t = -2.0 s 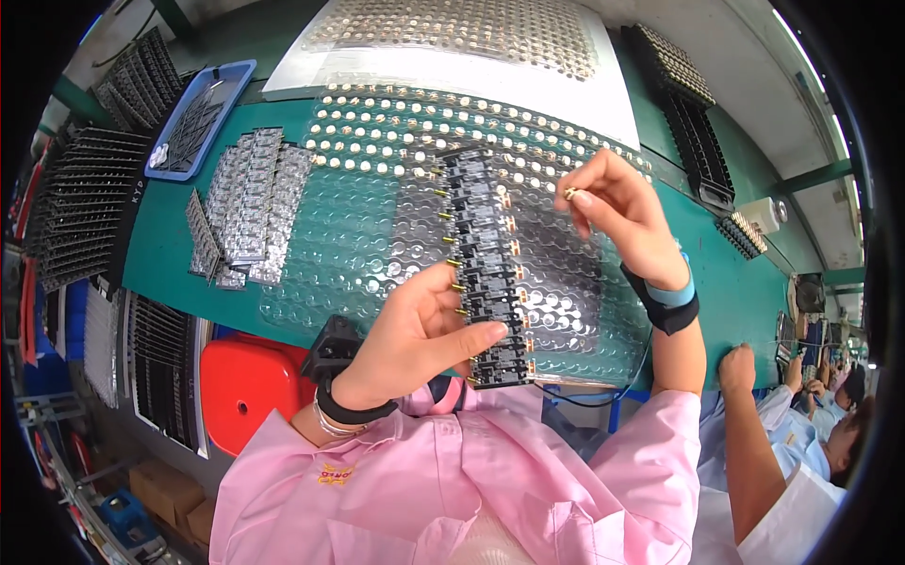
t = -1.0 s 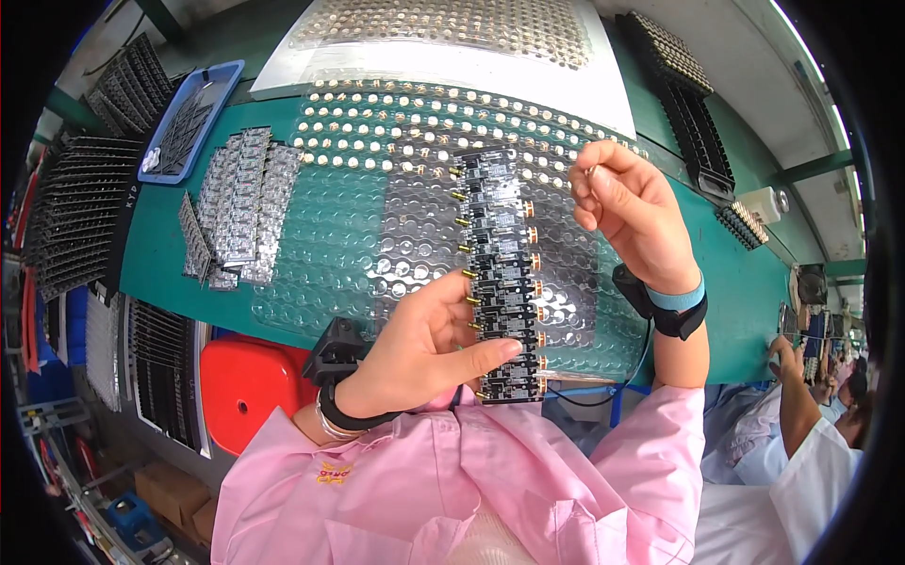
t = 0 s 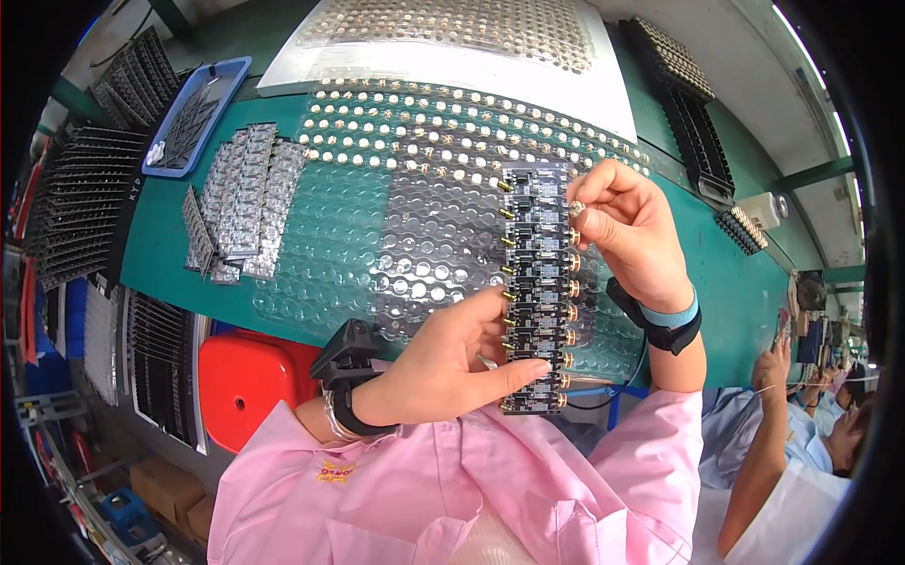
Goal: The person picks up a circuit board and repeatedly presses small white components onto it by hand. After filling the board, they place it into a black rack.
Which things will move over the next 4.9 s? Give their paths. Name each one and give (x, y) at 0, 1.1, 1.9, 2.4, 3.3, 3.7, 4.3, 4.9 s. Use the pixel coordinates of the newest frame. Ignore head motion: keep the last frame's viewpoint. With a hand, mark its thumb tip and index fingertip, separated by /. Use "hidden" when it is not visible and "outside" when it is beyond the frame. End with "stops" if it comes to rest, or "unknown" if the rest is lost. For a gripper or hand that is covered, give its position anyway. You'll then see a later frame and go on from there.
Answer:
long black circuit board strip: (537, 288) (420, 263) (514, 313) (519, 310) (534, 306) (533, 306) (536, 306) (378, 229)
small round white component: (575, 209) (417, 174) (558, 234) (560, 232) (570, 231) (569, 232) (571, 234) (287, 167)
small round white component: hidden (488, 180) (576, 213) (576, 205) (570, 201) (568, 202) (568, 203) (268, 159)
left hand: (542, 368)/(550, 306) (429, 323)/(425, 275) (512, 389)/(528, 325) (510, 390)/(531, 320) (530, 380)/(540, 321) (528, 380)/(540, 324) (531, 384)/(542, 326) (434, 280)/(409, 240)
right hand: (582, 213)/(582, 198) (511, 179)/(499, 173) (578, 230)/(586, 201) (591, 193)/(577, 205) (583, 181)/(562, 202) (581, 185)/(570, 208) (582, 185)/(568, 210) (542, 259)/(528, 244)

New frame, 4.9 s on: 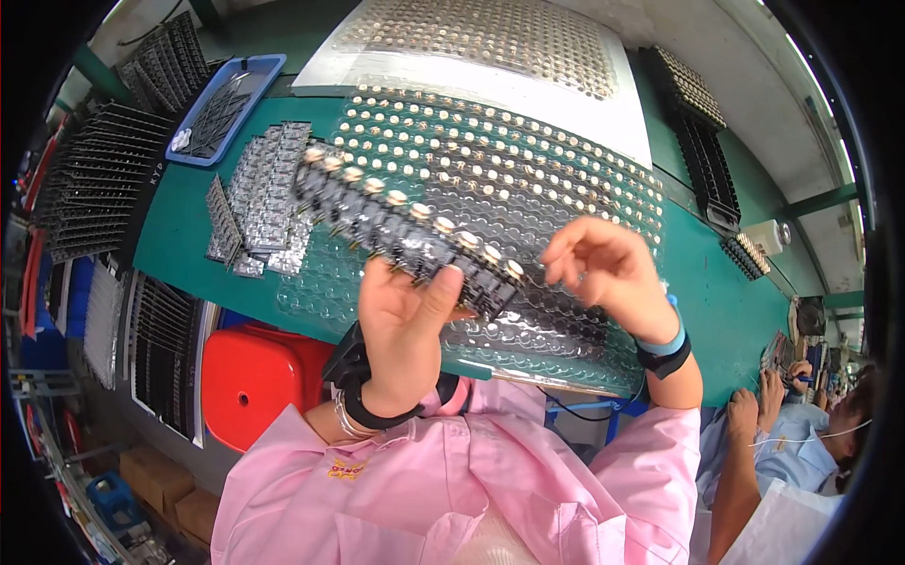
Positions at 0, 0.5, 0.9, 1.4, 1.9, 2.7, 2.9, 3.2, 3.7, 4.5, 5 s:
long black circuit board strip: (403, 234) (366, 210) (763, 269) (757, 271) (752, 265) (735, 257) stops
long black circuit board strip: hidden hidden hidden hidden hidden hidden hidden hidden hidden (273, 285) (414, 306)
short circuit board piece: (223, 220) (223, 220) (223, 220) (223, 220) (223, 220) (213, 212) (214, 190) (190, 177) (247, 182) hidden hidden
small round white component: (332, 164) (334, 155) (700, 216) hidden hidden hidden hidden hidden hidden hidden hidden
small round white component: (314, 154) (303, 149) (691, 207) hidden hidden hidden hidden hidden hidden hidden hidden
left hand: (468, 284)/(444, 245) (511, 294)/(483, 239) (459, 347)/(461, 300) (435, 312)/(432, 281) (421, 315)/(415, 282) (222, 211)/(188, 203) (217, 211)/(189, 194) (218, 199)/(180, 182) (259, 203)/(226, 176) (274, 251)/(274, 223) (429, 302)/(418, 265)
right hand: (568, 270)/(555, 257) (563, 272)/(567, 258) (748, 283)/(748, 281) (749, 287)/(751, 287) (750, 276)/(753, 278) (779, 232)/(781, 225) (709, 200)/(707, 190) (631, 218)/(630, 206) (637, 218)/(640, 208) (636, 224)/(636, 217) (532, 192)/(508, 180)

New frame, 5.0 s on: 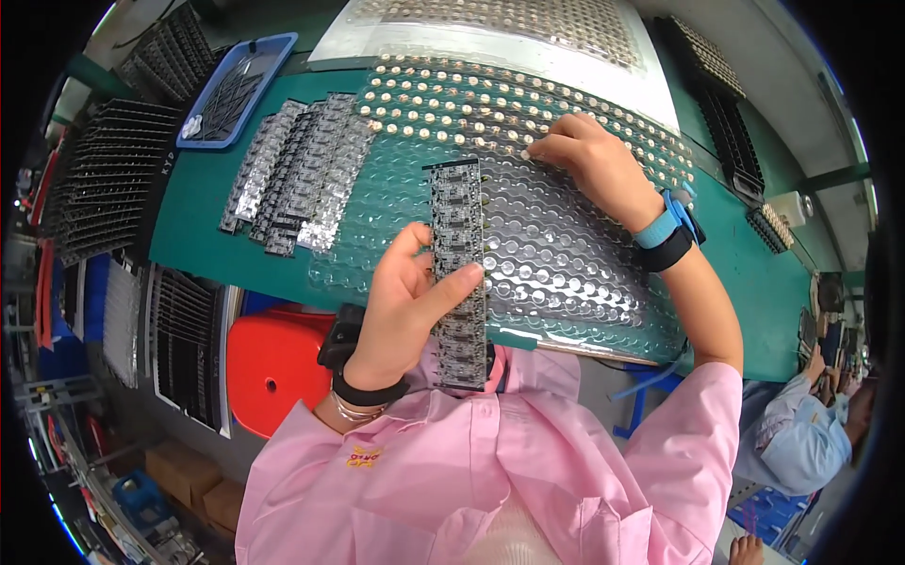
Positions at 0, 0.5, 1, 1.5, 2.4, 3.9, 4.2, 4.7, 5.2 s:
long black circuit board strip: (458, 274) (454, 270) (486, 283) (562, 294) (567, 294) (565, 297) (562, 301) (563, 307) (567, 307)
small round white component: hidden (532, 157) (595, 193) (622, 223) stops
left hand: (475, 269)/(461, 232) (477, 267)/(497, 257) (499, 262)/(488, 235) (577, 290)/(559, 255) (584, 292)/(564, 258) (584, 291)/(562, 264) (577, 294)/(557, 268) (584, 295)/(570, 258) (588, 297)/(571, 260)
right hand: (566, 159)/(542, 147) (571, 166)/(552, 158) (605, 198)/(597, 190) (625, 226)/(612, 206) (624, 232)/(621, 208) (620, 231)/(621, 213) (620, 230)/(630, 216) (623, 235)/(645, 223) (630, 242)/(646, 237)

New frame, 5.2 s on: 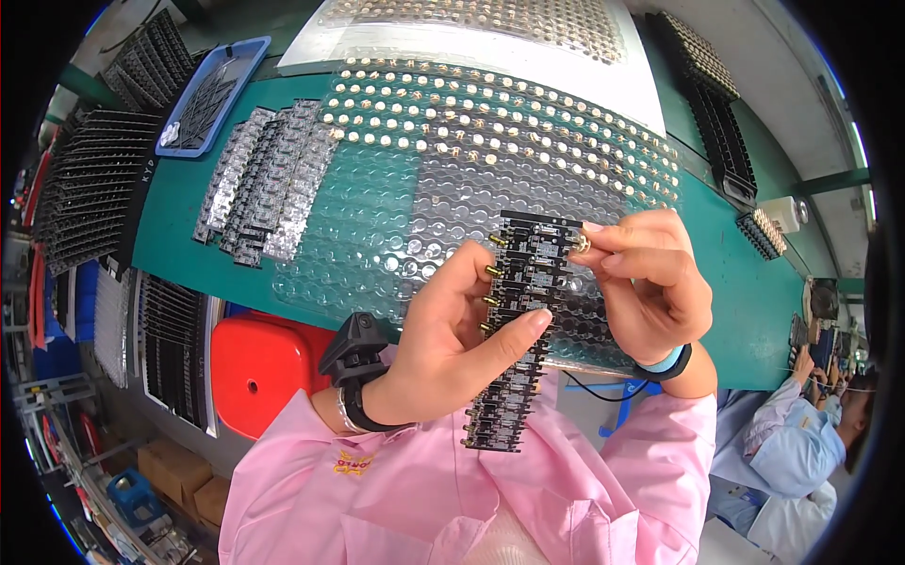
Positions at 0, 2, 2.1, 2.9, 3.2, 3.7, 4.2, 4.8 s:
long black circuit board strip: (519, 331) (431, 314) (429, 310) (478, 308) (493, 307) (497, 309) (496, 313) (490, 315)
small round white component: (581, 243) (454, 196) (452, 194) (507, 201) (522, 203) (531, 207) (534, 209) (504, 212)
small round white component: hidden hidden hidden (536, 208) (538, 221) (536, 241) (542, 240) (529, 243)
left hand: (542, 319)/(525, 280) (448, 284)/(446, 250) (442, 281)/(441, 251) (484, 282)/(472, 253) (505, 287)/(493, 256) (515, 292)/(498, 257) stops
right hand: (596, 258)/(610, 256) (566, 172)/(551, 160) (554, 167)/(537, 155) (547, 204)/(535, 203) (555, 211)/(533, 215) (548, 241)/(538, 229) (546, 249)/(552, 223) (536, 252)/(542, 233)

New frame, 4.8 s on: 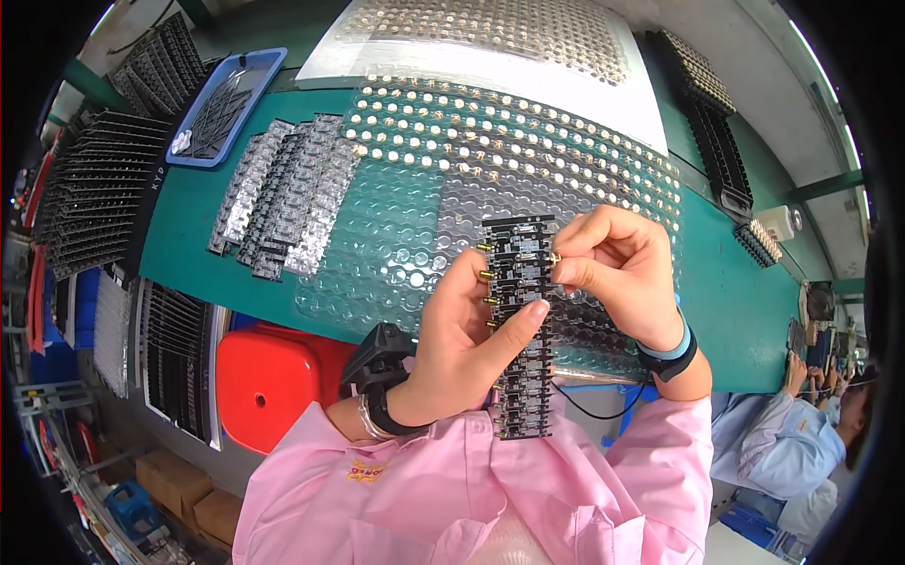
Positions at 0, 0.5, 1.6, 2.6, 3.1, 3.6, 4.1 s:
long black circuit board strip: (522, 326) (434, 305) (516, 338) (527, 336) (527, 338) (444, 319) (470, 309)
small round white component: (528, 230) (509, 231) (569, 239) (568, 249) (562, 244) (428, 203) (452, 198)
small round white component: (556, 260) (440, 227) (554, 273) (564, 277) (561, 273) (437, 228) (462, 223)
small round white component: hidden hidden hidden hidden hidden (491, 176) (516, 179)
left hand: (541, 307)/(528, 266) (427, 265)/(424, 243) (536, 319)/(528, 286) (545, 314)/(535, 286) (541, 310)/(532, 278) (426, 273)/(440, 276) (449, 272)/(460, 271)
right hand: (562, 268)/(568, 251) (533, 229)/(522, 221) (582, 237)/(567, 218) (581, 251)/(586, 210) (570, 269)/(577, 212) (523, 170)/(515, 166) (526, 182)/(524, 176)

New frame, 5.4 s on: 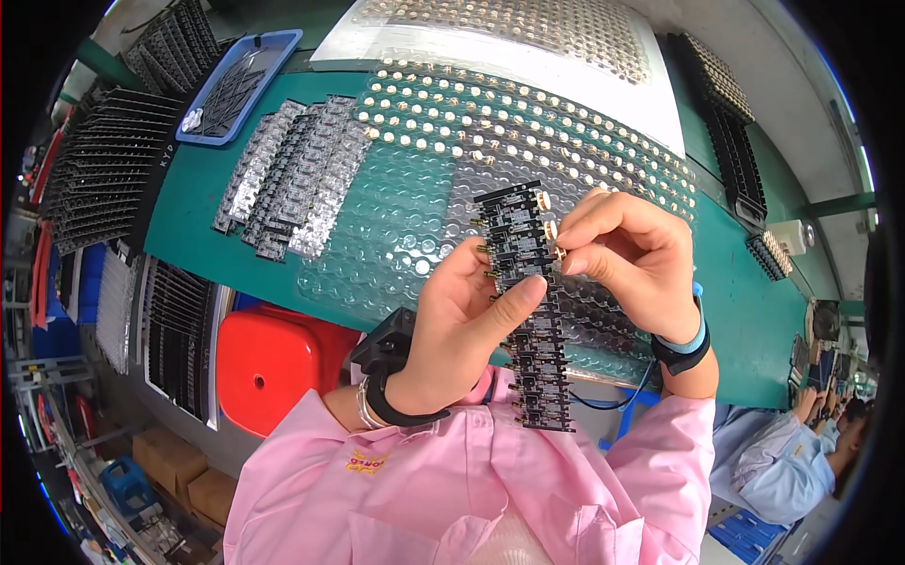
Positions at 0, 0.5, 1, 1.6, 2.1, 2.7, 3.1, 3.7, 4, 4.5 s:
long black circuit board strip: (530, 305) (530, 307) (483, 283) (428, 267) (447, 267) (521, 278) (525, 278) (546, 290) stops
small round white component: (543, 201) (546, 203) (451, 170) (351, 175) (373, 167) (480, 173) (487, 172) (524, 187) stops
small round white component: (550, 229) (552, 232) (466, 195) (371, 190) (393, 184) (498, 199) (506, 197) (540, 214) stops
small round white component: (560, 254) (561, 264) (482, 223) (391, 207) (413, 202) (516, 224) (523, 224) (555, 240) stops
small round white component: hidden hidden hidden hidden (499, 154) (549, 272) (560, 254) (578, 263) (574, 267) (566, 266)
left hand: (537, 285)/(529, 243) (537, 287)/(528, 245) (478, 261)/(476, 227) (415, 266)/(411, 233) (438, 265)/(431, 224) (525, 291)/(515, 250) (533, 295)/(532, 246) (558, 305)/(552, 261) (560, 307)/(554, 260) (554, 307)/(545, 265)
right hand: (567, 263)/(570, 243) (567, 269)/(573, 249) (553, 337)/(571, 322) (512, 168)/(509, 163) (517, 158)/(511, 152) (560, 276)/(559, 260) (576, 256)/(556, 235) (587, 240)/(571, 227) (578, 249)/(574, 220) (569, 260)/(576, 222)

